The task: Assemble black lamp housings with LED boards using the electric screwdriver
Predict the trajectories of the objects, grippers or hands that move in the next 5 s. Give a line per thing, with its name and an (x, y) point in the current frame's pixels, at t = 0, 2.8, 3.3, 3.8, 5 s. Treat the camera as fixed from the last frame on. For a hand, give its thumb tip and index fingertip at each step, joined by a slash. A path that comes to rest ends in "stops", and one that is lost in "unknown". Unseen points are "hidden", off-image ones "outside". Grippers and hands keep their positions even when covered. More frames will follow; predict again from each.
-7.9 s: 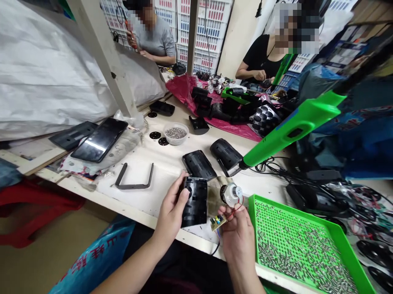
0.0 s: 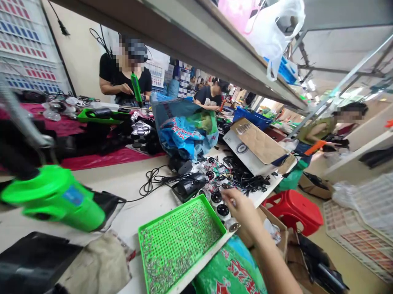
black lamp housing base half: (31, 265) (31, 265) (31, 265) hidden outside
motor and LED board assembly with power cord: hidden (178, 234) (126, 266) outside outside

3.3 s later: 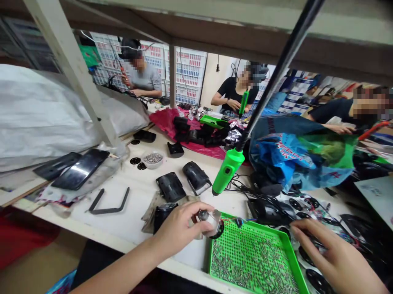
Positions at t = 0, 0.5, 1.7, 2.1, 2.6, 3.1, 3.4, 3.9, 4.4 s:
black lamp housing base half: (163, 216) hidden (174, 216) (173, 216) (172, 212) stops
motor and LED board assembly with power cord: (212, 222) (192, 213) (167, 216) (170, 213) (170, 211) (175, 215) (176, 215) (176, 214) (168, 212)
left hand: (213, 222)/(216, 212) (188, 221)/(195, 219) (170, 232)/(164, 200) (170, 229)/(164, 200) (170, 228)/(163, 195) (166, 227)/(164, 199) (167, 228)/(164, 200) (168, 228)/(164, 199) (172, 233)/(164, 200)
right hand: (292, 235)/(289, 230) (193, 223)/(199, 231) (175, 211)/(180, 210) (175, 208)/(179, 209) (176, 209)/(178, 215) (196, 217)/(195, 212) (197, 214)/(197, 215) (200, 213)/(200, 213) (175, 226)/(176, 225)

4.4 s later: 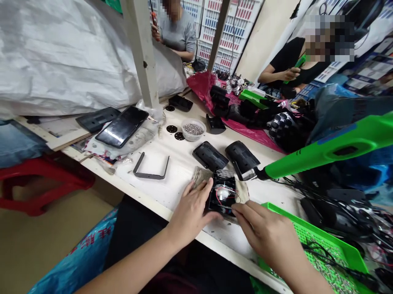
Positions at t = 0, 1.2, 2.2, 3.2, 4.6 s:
black lamp housing base half: (223, 193) (224, 193) (229, 194) (233, 196) (227, 188)
left hand: (222, 216)/(216, 178) (222, 213)/(225, 210) (230, 217)/(230, 214) (228, 214)/(229, 211) (230, 216)/(228, 211)
right hand: (239, 212)/(234, 210) (255, 221)/(250, 216) (255, 208)/(254, 214) (260, 223)/(255, 209) (240, 216)/(237, 208)

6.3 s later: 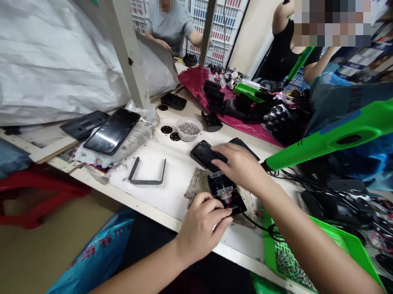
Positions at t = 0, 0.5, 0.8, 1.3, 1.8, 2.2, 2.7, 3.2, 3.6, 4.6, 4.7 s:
black lamp housing base half: (227, 194) (227, 193) (227, 193) (227, 193) (227, 193) (221, 196) (221, 195) (216, 197) (229, 196) hidden hidden
black lamp housing cover with bracket: (208, 155) (209, 130) (228, 126) (241, 132) (274, 166) (246, 191) (249, 190) (235, 193) (245, 198) (236, 196) (237, 196)
left hand: (230, 217)/(235, 212) (194, 142)/(187, 128) (222, 103)/(221, 96) (253, 112)/(248, 106) (201, 152)/(206, 145) (201, 178)/(205, 170) (201, 179)/(205, 173) (210, 180)/(207, 172) (244, 202)/(219, 174) (243, 190)/(221, 173) (244, 190)/(223, 173)
right hand: (217, 161)/(211, 150) (207, 148)/(215, 118) (222, 158)/(242, 107) (242, 163)/(268, 117) (268, 192)/(294, 149) (240, 211)/(261, 174) (238, 207)/(259, 174) (226, 208)/(244, 180) (231, 217)/(253, 187) (226, 218)/(250, 184) (227, 218)/(251, 185)

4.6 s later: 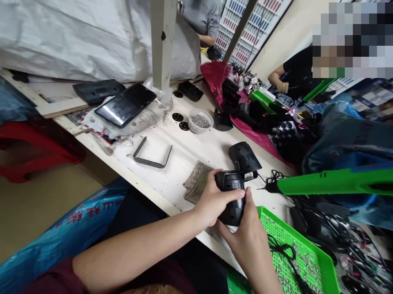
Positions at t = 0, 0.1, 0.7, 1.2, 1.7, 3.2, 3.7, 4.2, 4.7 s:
black lamp housing cover with bracket: (232, 197) (234, 197) (237, 199) (234, 196) (232, 193) (233, 193) (251, 221) (251, 223) (238, 210)
green electric screwdriver: (338, 182) (338, 182) (338, 182) (338, 182) (338, 182) (338, 182) (338, 182) (338, 182) (350, 163)
left hand: (244, 192)/(224, 172) (245, 192)/(226, 173) (253, 194)/(229, 175) (248, 192)/(228, 174) (239, 184)/(227, 176) (243, 200)/(232, 187) (263, 242)/(247, 201) (272, 249)/(252, 196) (250, 221)/(237, 197)
right hand: (220, 214)/(250, 188) (221, 215)/(251, 189) (224, 219)/(255, 192) (221, 217)/(252, 190) (269, 210)/(251, 199) (254, 226)/(246, 229) (265, 215)/(254, 188) (279, 192)/(249, 184) (388, 179)/(317, 148)

